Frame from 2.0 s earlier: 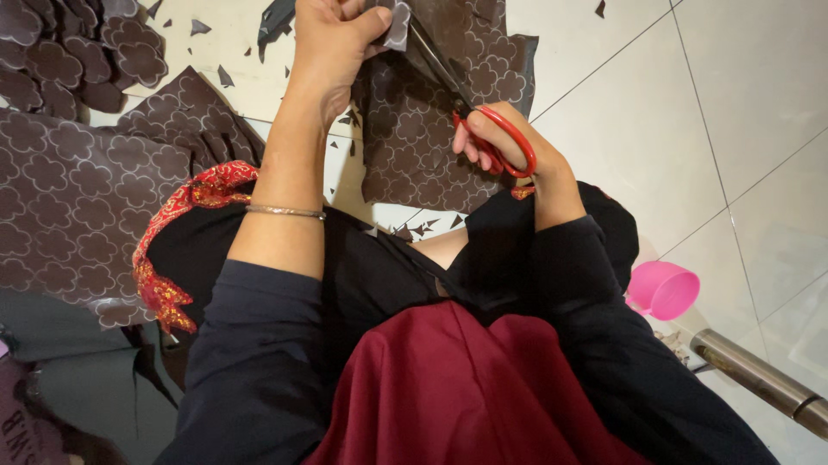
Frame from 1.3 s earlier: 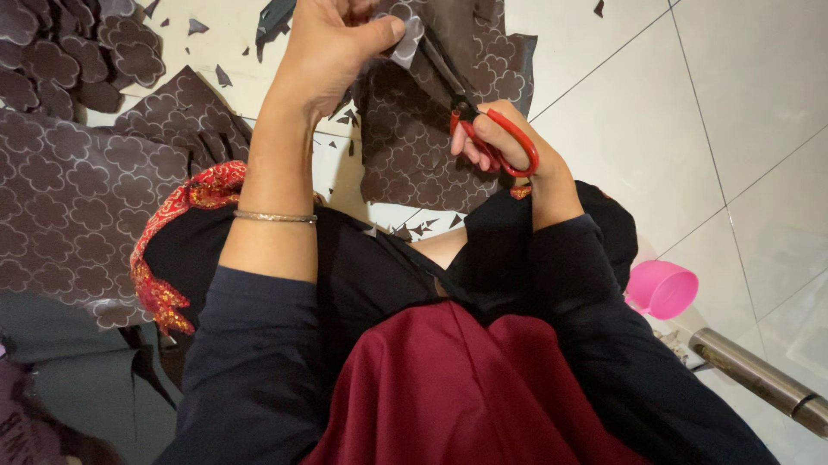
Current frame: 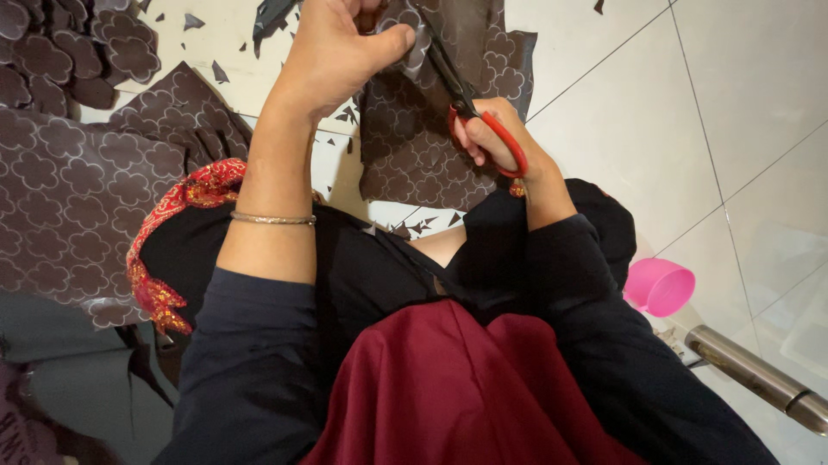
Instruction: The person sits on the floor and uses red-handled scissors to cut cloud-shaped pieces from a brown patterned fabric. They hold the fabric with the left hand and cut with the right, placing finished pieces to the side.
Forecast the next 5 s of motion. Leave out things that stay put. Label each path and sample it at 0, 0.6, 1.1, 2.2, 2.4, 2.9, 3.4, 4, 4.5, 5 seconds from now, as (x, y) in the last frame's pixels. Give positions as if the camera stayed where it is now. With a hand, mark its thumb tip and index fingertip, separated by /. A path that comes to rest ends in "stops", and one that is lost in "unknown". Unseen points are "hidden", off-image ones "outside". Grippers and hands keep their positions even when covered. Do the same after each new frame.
red-handled scissors: (464, 107) (464, 114) (462, 115) (460, 115) (460, 114) (459, 112) (454, 108) (451, 101) (449, 97) (449, 94)
small cloud-shaped fabric piece: (413, 41) (425, 74) (427, 72) (428, 78) (428, 77) (427, 73) (423, 68) (417, 59) stops
brown patterned fabric sheet: (455, 31) (466, 36) (468, 38) (469, 36) (472, 35) (465, 34) (469, 36) stops
left hand: (411, 38)/(411, 2) (423, 72)/(427, 5) (423, 71)/(429, 5) (428, 77)/(443, 10) (427, 78)/(444, 9) (427, 71)/(443, 1) (433, 70)/(432, 9) (426, 59)/(411, 26) (419, 52)/(397, 4) (420, 42)/outside
right hand: (468, 122)/(471, 147) (472, 132)/(455, 142) (475, 131)/(449, 137) (485, 132)/(455, 147) (486, 131)/(460, 148) (481, 127)/(442, 140) (463, 113)/(438, 134) (445, 107)/(436, 118) (443, 102)/(441, 119) (449, 101)/(436, 113)

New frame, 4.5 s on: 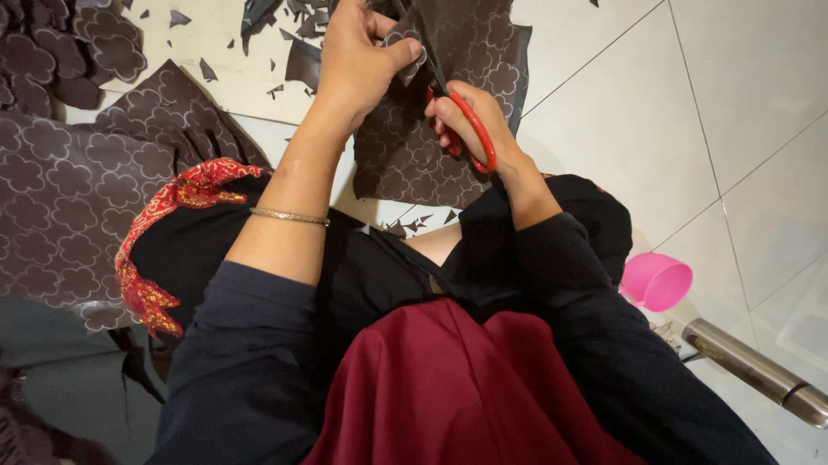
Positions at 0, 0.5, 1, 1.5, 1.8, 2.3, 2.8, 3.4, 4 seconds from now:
red-handled scissors: (444, 93) (444, 90) (451, 92) (458, 94) (460, 92) stops
left hand: (413, 48)/outside (414, 38)/outside (418, 33)/(408, 9) (423, 40)/(412, 3) (424, 43)/outside (425, 46)/outside (423, 48)/(411, 0) (421, 40)/(408, 17) (423, 38)/(403, 16)
right hand: (438, 99)/(437, 116) (444, 98)/(432, 109) (460, 103)/(438, 107) (470, 112)/(441, 100) (470, 112)/(448, 111) (471, 113)/(457, 114) (464, 118)/(457, 113) (475, 106)/(449, 114) (472, 115)/(458, 111)

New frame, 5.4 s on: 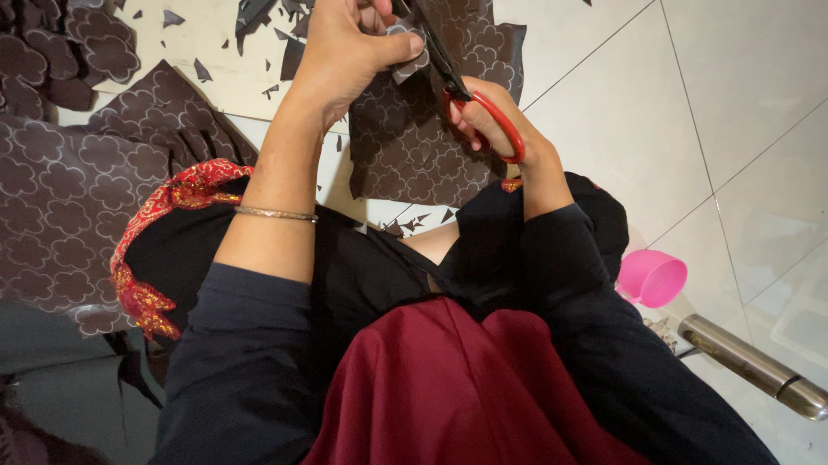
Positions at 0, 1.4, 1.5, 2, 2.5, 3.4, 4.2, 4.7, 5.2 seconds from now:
small cloud-shaped fabric piece: (409, 52) (399, 39) (399, 38) (402, 42) (398, 43) (404, 48) (391, 24) (410, 39) (420, 42)
brown patterned fabric sheet: (458, 28) (456, 26) (457, 26) (459, 27) (458, 31) (448, 27) (420, 68) stops
left hand: (416, 43)/(388, 20) (409, 39)/(392, 3) (410, 38)/(394, 4) (413, 44)/(405, 13) (410, 47)/(404, 22) (416, 63)/outside (401, 16)/outside (425, 36)/(410, 15) (434, 43)/(404, 33)
right hand: (475, 109)/(461, 121) (481, 107)/(447, 120) (483, 106)/(449, 122) (478, 104)/(455, 123) (482, 113)/(468, 128) (478, 108)/(450, 126) (444, 104)/(439, 99) (453, 110)/(432, 101) (463, 106)/(436, 104)

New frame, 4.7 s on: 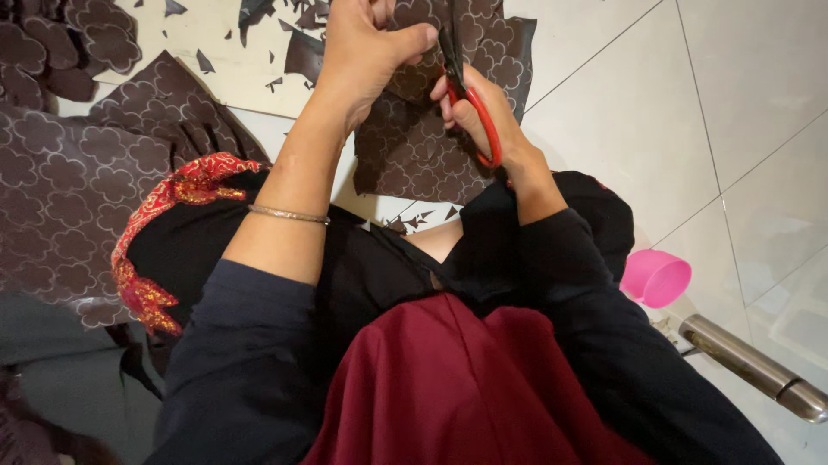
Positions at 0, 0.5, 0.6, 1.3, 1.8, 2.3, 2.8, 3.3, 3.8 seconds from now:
left hand: (433, 29)/(418, 6) (441, 36)/(411, 26) (441, 35)/(413, 23) (433, 43)/(417, 36) (430, 34)/(427, 23) (429, 35)/(421, 21) (434, 28)/outside (436, 26)/outside (430, 30)/(426, 9)
right hand: (460, 106)/(438, 96) (470, 103)/(442, 98) (473, 103)/(444, 100) (479, 109)/(462, 114) (480, 108)/(468, 115) (481, 107)/(464, 119) (463, 100)/(453, 114) (463, 97)/(448, 112) (484, 97)/(465, 116)

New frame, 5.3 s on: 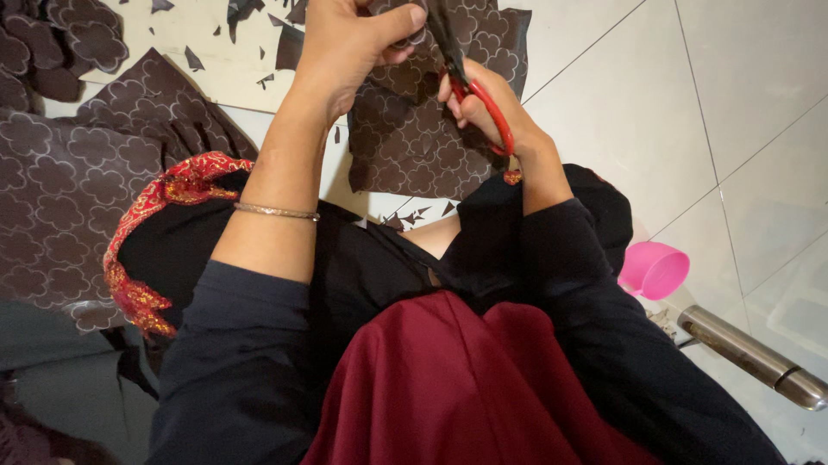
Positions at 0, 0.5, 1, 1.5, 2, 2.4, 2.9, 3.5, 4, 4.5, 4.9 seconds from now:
small cloud-shaped fabric piece: (404, 21) (408, 37) (409, 41) (404, 43) (401, 38) (407, 19) (408, 18) (408, 20) (408, 15) stops
left hand: (416, 13)/(413, 14) (422, 41)/(412, 40) (423, 43)/(411, 44) (421, 48)/(407, 46) (420, 44)/(400, 46) (423, 25)/(415, 28) (422, 23)/(407, 29) (423, 30)/(410, 26) (422, 27)/(399, 15) (421, 25)/(405, 10) (420, 18)/(395, 17)
right hand: (468, 103)/(447, 99) (476, 112)/(449, 108) (481, 112)/(445, 116) (478, 118)/(444, 121) (474, 117)/(448, 116) (470, 108)/(440, 107) (474, 107)/(442, 110) (476, 108)/(439, 112) (479, 103)/(450, 114) (483, 101)/(458, 117) (480, 102)/(449, 117)

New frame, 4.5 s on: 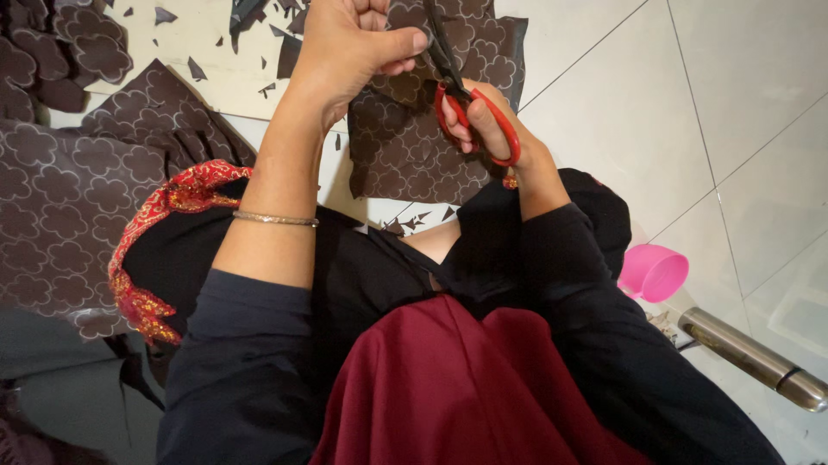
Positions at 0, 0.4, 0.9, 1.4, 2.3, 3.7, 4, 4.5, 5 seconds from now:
red-handled scissors: (457, 90) (452, 90) (451, 92) (447, 89) (448, 81) (536, 183) (536, 180) stops
small cloud-shaped fabric piece: (408, 23) (407, 22) (407, 27) (408, 27) (396, 25) (277, 38) stops
left hand: (419, 34)/(404, 19) (418, 26)/(394, 26) (417, 26)/(402, 28) (419, 25)/(410, 27) (409, 25)/(398, 13) (278, 20)/outside (271, 32)/(263, 4) stops
right hand: (481, 107)/(457, 123) (479, 108)/(448, 123) (480, 108)/(447, 122) (470, 105)/(442, 116) (444, 75)/(440, 104) (513, 171)/(485, 187) (507, 165)/(481, 186) (505, 167)/(482, 182) (504, 168)/(481, 179)

